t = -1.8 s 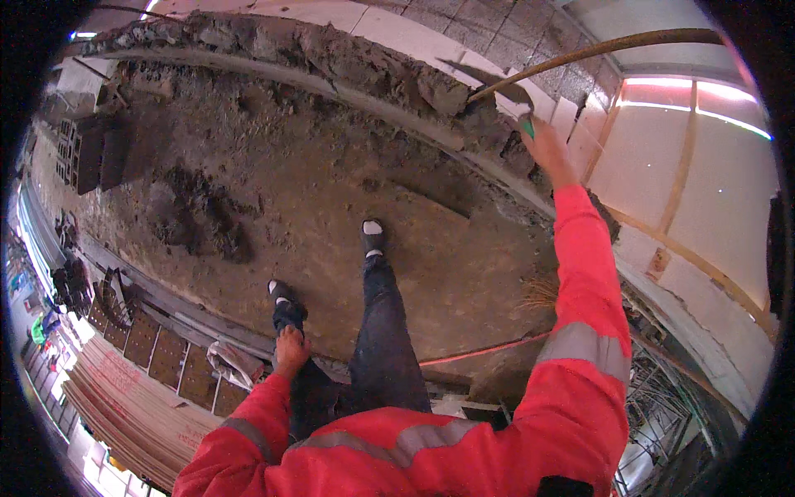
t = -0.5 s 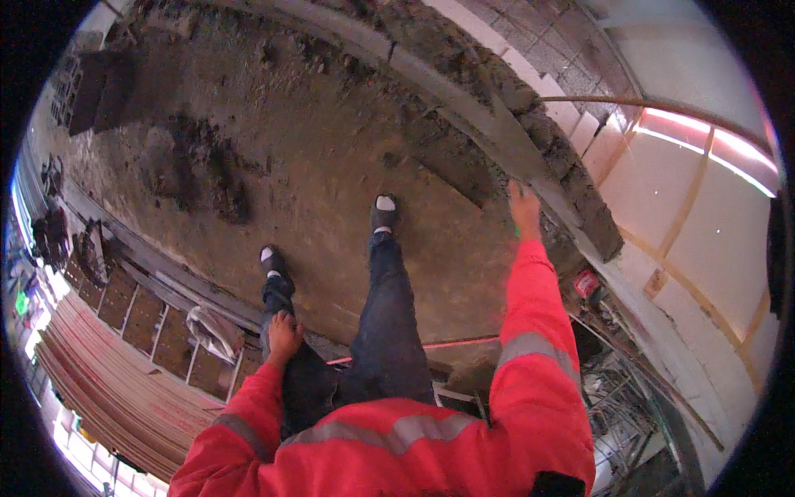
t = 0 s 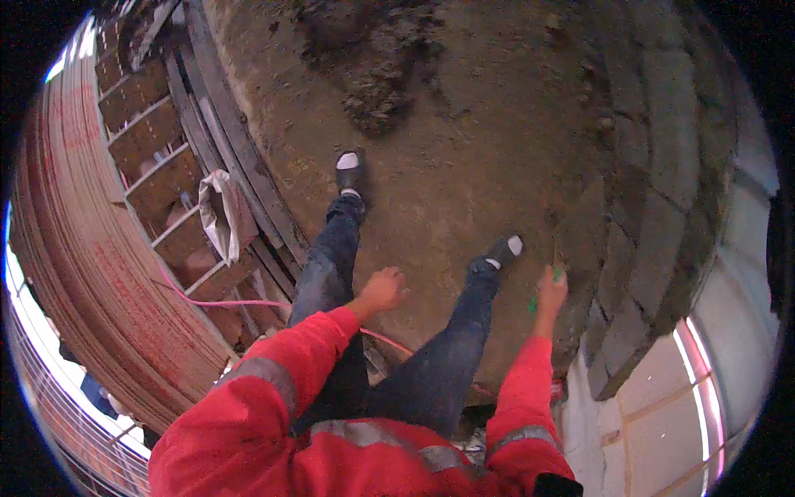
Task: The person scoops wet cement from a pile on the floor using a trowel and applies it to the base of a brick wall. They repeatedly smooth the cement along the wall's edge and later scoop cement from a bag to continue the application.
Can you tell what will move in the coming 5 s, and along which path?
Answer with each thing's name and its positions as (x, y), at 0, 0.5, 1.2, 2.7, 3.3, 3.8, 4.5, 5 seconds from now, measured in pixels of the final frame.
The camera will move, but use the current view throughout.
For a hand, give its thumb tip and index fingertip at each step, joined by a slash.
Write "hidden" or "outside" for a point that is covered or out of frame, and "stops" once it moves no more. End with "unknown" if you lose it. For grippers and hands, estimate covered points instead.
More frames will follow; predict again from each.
green-handled trowel: (565, 252) (378, 147) (417, 113) (431, 94) (567, 315) (638, 378) (620, 397) (608, 348)
left hand: (403, 293)/(398, 284) (392, 303)/(400, 298) (390, 295)/(403, 281) (395, 321)/(397, 319) (385, 302)/(378, 292) (445, 334)/(442, 322) (442, 338)/(437, 328) (437, 333)/(432, 323)
right hand: (543, 265)/(547, 265) (370, 142)/(368, 149) (395, 113)/(407, 119) (411, 101)/(416, 108) (560, 333)/(559, 331) (630, 390)/(631, 387) (617, 401)/(620, 403) (590, 344)/(587, 345)

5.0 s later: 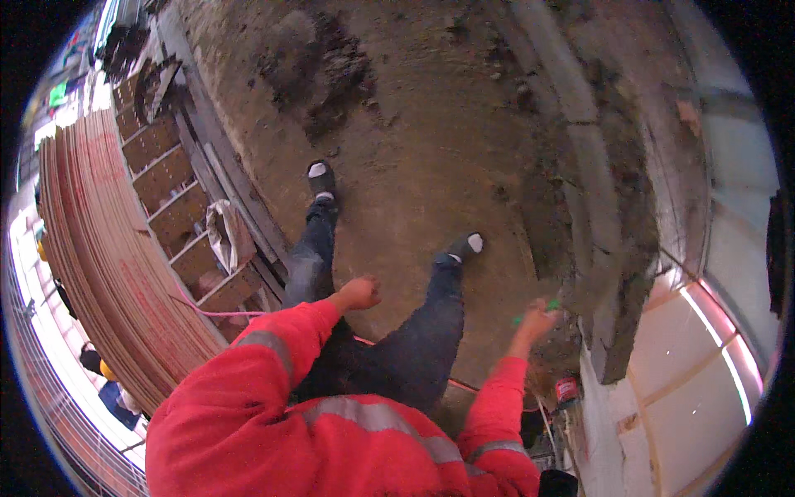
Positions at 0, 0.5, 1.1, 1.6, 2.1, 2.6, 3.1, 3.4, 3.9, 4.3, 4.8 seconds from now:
green-handled trowel: (571, 298) (402, 55) (411, 57) (388, 163) (337, 99) (332, 98) (370, 137) (364, 112) (344, 102) (340, 93) (393, 146)
left hand: (379, 297)/(376, 290) (363, 227)/(366, 224) (340, 214)/(348, 210) (348, 242)/(362, 236) (339, 253)/(356, 247) (345, 244)/(362, 232) (355, 262)/(370, 253) (347, 259)/(359, 252) (320, 224)/(337, 219) (332, 232)/(345, 226) (350, 274)/(348, 272)
right hand: (546, 296)/(546, 300) (394, 82)/(406, 82) (406, 82)/(418, 81) (380, 173)/(391, 169) (331, 108)/(336, 111) (319, 108)/(330, 110) (363, 151)/(369, 161) (356, 127)/(359, 132) (333, 109)/(334, 114) (331, 103)/(335, 107) (385, 158)/(391, 168)

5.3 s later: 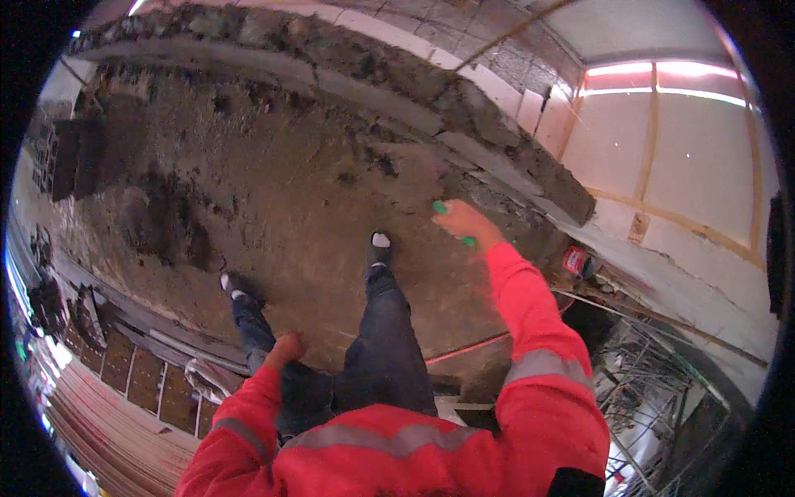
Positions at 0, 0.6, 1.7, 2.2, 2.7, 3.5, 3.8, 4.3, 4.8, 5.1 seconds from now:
green-handled trowel: (430, 199) (542, 163) (544, 217) (549, 220) (481, 237) (233, 221) (200, 252) (213, 264) (184, 248) (195, 242)
left hand: (305, 349)/(304, 343) (330, 350)/(325, 340) (342, 346)/(335, 340) (329, 345)/(325, 336) (322, 350)/(318, 347) (233, 340)/(236, 334) (222, 345)/(226, 338) (236, 370)/(242, 364) (245, 378)/(252, 371) (233, 366)/(240, 358)
right hand: (435, 220)/(444, 223) (549, 185)/(554, 176) (538, 234)/(544, 227) (552, 232)/(556, 229) (474, 250)/(484, 248) (230, 233)/(233, 236) (202, 265)/(206, 265) (209, 277)/(211, 280) (183, 258)/(188, 258) (193, 261)/(200, 253)

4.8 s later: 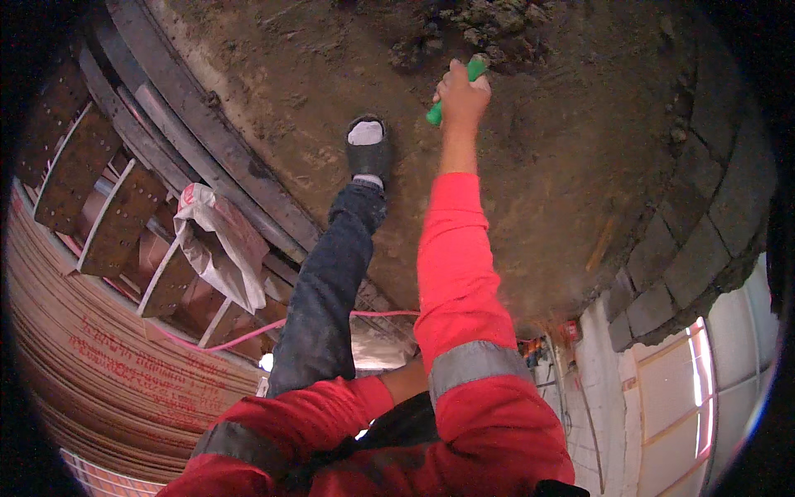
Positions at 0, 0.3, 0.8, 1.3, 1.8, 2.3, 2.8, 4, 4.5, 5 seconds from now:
green-handled trowel: (484, 57) (476, 55) (475, 38) (501, 40) (586, 265) (578, 379) (593, 376) (619, 367) (624, 368) (614, 381)
left hand: (454, 386)/(461, 375) (473, 384)/(482, 369) (476, 380)/(487, 363) (448, 347)/(448, 341) (414, 314)/(407, 303) (413, 368)/(411, 359) (545, 347)/(545, 332) (552, 399)/(549, 398) (548, 402)/(543, 402) (521, 397)/(514, 392)
right hand: (455, 60)/(460, 68) (434, 68)/(453, 71) (446, 52)/(444, 61) (478, 50)/(483, 57) (559, 279)/(554, 283) (568, 389)/(564, 389) (585, 386)/(580, 388) (609, 373)/(613, 371) (615, 374)/(621, 371) (604, 387)/(607, 384)

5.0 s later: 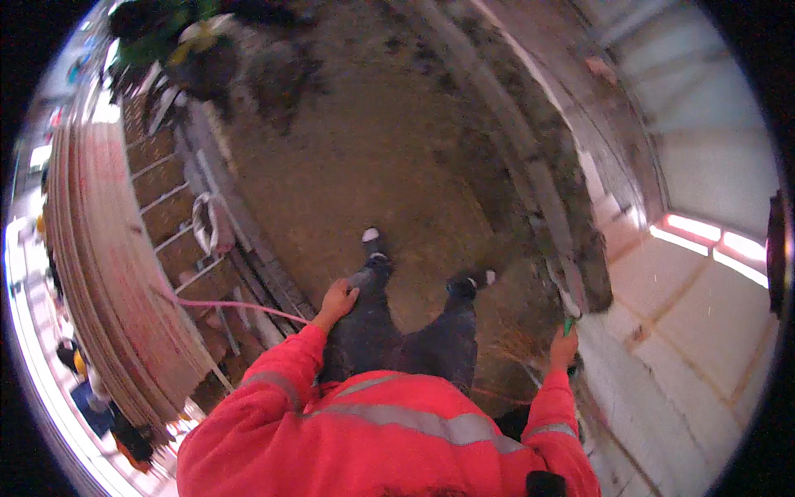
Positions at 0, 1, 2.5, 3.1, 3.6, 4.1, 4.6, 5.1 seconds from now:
green-handled trowel: (568, 308) (378, 119) (312, 110) (331, 149) (294, 117) (278, 113) (345, 229) (436, 309)
left hand: (348, 292)/(341, 289) (256, 201)/(252, 202) (281, 152)/(280, 155) (283, 171)/(289, 171) (286, 186)/(293, 188) (262, 194)/(264, 193) (189, 184)/(190, 181) (234, 172)/(237, 170)
right hand: (555, 323)/(564, 321) (379, 128)/(394, 130) (314, 109)/(324, 107) (325, 160)/(331, 159) (287, 125)/(290, 126) (280, 123)/(283, 128) (325, 239)/(327, 250) (419, 306)/(413, 311)

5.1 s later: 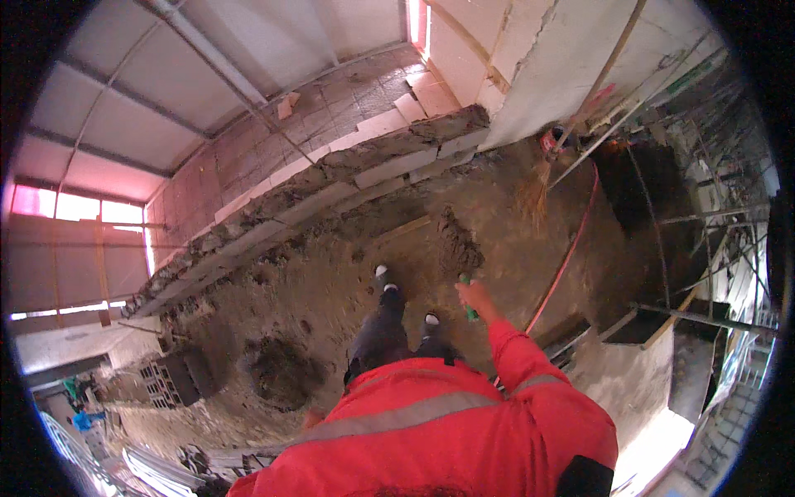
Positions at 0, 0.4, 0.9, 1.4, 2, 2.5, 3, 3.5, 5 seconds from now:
green-handled trowel: (462, 270) (479, 194) (458, 121) (452, 119) (476, 98) (472, 120) (483, 156) (382, 244) (276, 406)
left hand: (326, 408)/(325, 406) (289, 303)/(288, 302) (312, 337)/(310, 339) (335, 303)/(330, 305) (374, 310)/(370, 310) (407, 324)/(401, 330) (437, 369)/(438, 374) (488, 428)/(494, 425) (390, 466)/(394, 461)
right hand: (456, 284)/(462, 289) (458, 203)/(461, 212) (455, 120)/(452, 125) (445, 119)/(446, 123) (478, 112)/(481, 109) (483, 128)/(482, 127) (493, 175)/(500, 177) (407, 257)/(409, 240) (291, 411)/(289, 407)

